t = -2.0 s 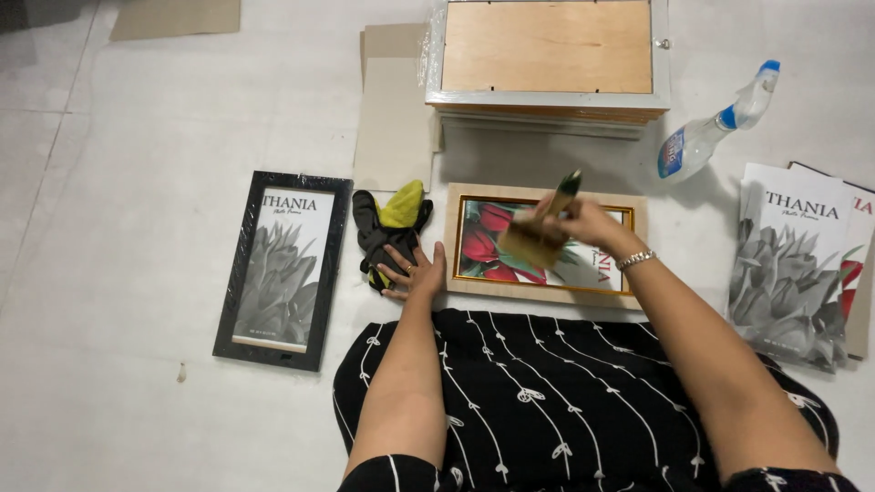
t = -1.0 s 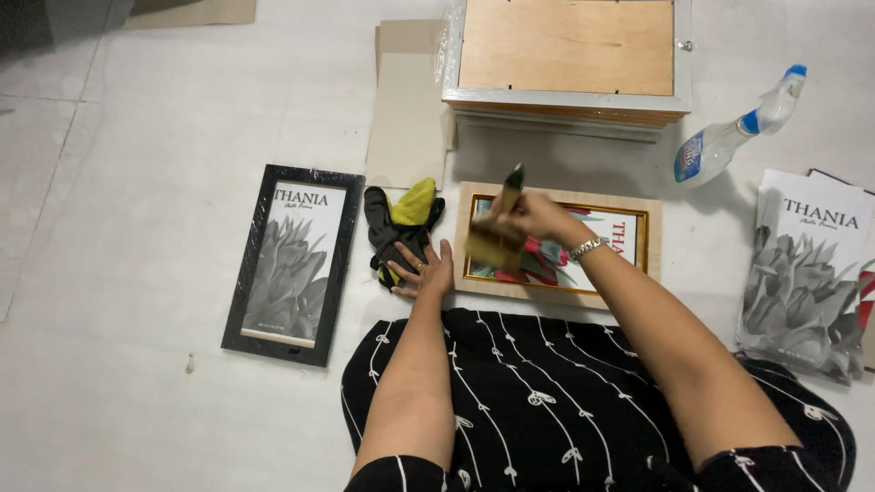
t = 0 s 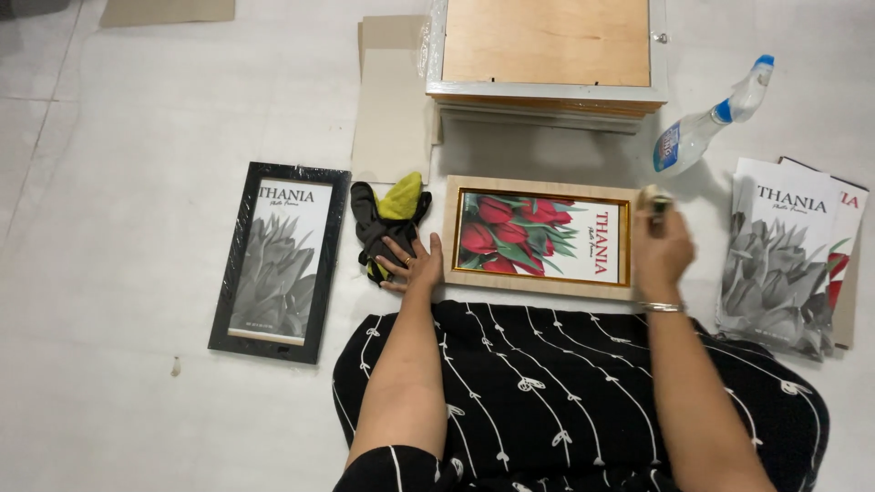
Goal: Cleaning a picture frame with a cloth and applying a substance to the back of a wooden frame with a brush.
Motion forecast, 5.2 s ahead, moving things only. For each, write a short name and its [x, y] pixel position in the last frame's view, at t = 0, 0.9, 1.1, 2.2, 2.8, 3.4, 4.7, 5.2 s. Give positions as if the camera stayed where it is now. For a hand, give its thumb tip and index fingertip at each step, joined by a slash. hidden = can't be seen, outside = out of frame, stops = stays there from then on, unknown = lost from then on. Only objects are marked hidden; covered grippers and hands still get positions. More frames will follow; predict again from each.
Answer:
wide wooden-handled paintbrush: [655, 210] [594, 246] [654, 252] [677, 232] [476, 225] [655, 210] [681, 216] [492, 240]
left hand: [435, 233]/[413, 236] [423, 232]/[406, 228] [423, 230]/[409, 226] [423, 237]/[436, 240] stops
right hand: [638, 208]/[651, 210] [590, 245]/[601, 249] [641, 246]/[651, 253] [665, 237]/[671, 226] [471, 227]/[474, 210] [655, 207]/[666, 207] [667, 218]/[683, 220] [494, 265]/[490, 237]

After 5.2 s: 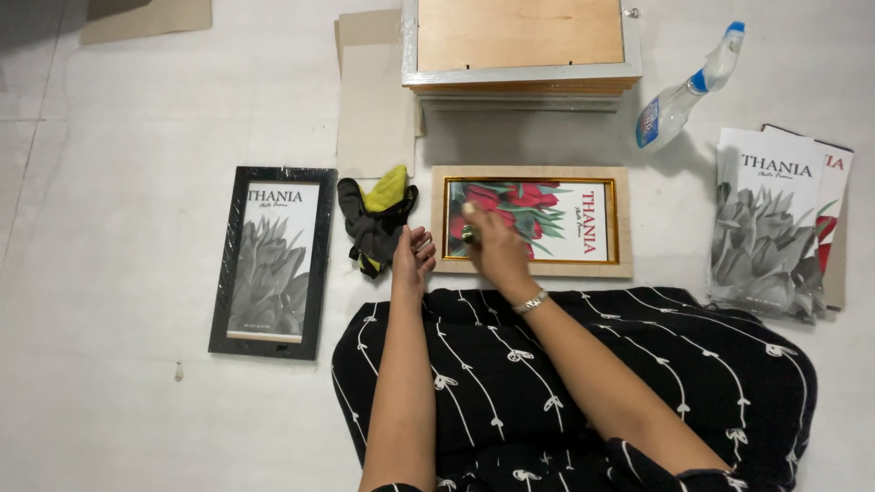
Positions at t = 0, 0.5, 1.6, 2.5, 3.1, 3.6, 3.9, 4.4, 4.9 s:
wide wooden-handled paintbrush: [472, 223] [562, 236] [569, 224] [504, 203] [472, 217] [463, 165] [528, 182] [683, 179] [683, 208]
left hand: [406, 223]/[423, 229] [403, 222]/[422, 228] [408, 223]/[425, 229] [410, 222]/[427, 229] [410, 220]/[428, 225] [412, 220]/[429, 225] [409, 221]/[427, 226] [417, 225]/[418, 231] [441, 239]/[420, 227]
right hand: [475, 248]/[469, 221] [547, 232]/[570, 229] [569, 213]/[566, 203] [511, 199]/[508, 182] [479, 213]/[473, 198] [451, 165]/[467, 159] [533, 174]/[541, 171] [669, 197]/[668, 188] [634, 235]/[630, 222]

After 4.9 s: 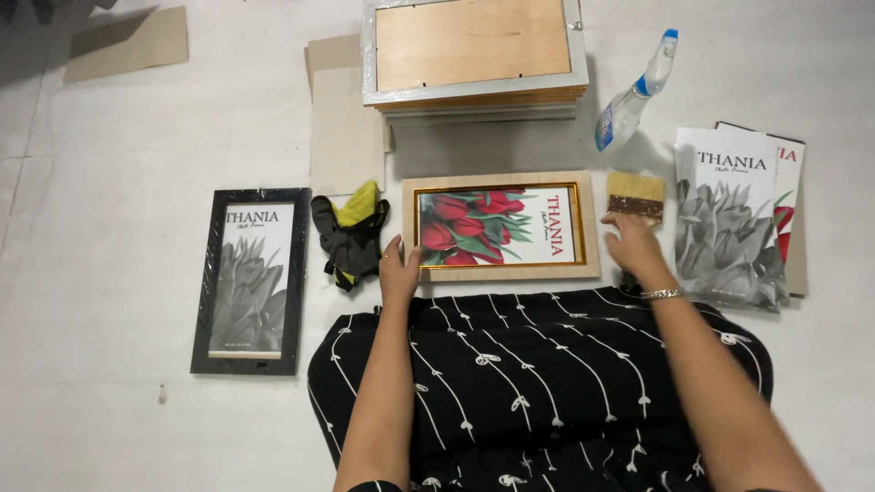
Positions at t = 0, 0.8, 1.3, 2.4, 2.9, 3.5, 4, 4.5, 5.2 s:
wide wooden-handled paintbrush: [634, 208] [634, 208] [634, 208] [634, 208] [634, 208] [634, 208] [634, 208] [635, 208] [652, 213]
light wooden picture frame with red tulip print: [500, 227] [500, 228] [510, 212] [524, 224] [518, 229] [513, 225] [504, 232] stops
left hand: [420, 250]/[400, 239] [410, 243]/[398, 233] [409, 237]/[395, 216] [399, 229]/[402, 216] [389, 228]/[398, 222] [407, 244]/[404, 232] [414, 262]/[407, 248] [425, 267]/[402, 245] [437, 268]/[398, 246]
right hand: [608, 237]/[603, 224] [591, 230]/[602, 221] [601, 230]/[618, 207] [644, 218]/[631, 218] [633, 228]/[625, 219] [615, 232]/[617, 218] [594, 244]/[602, 226] [617, 238]/[626, 226] [682, 216]/[736, 196]

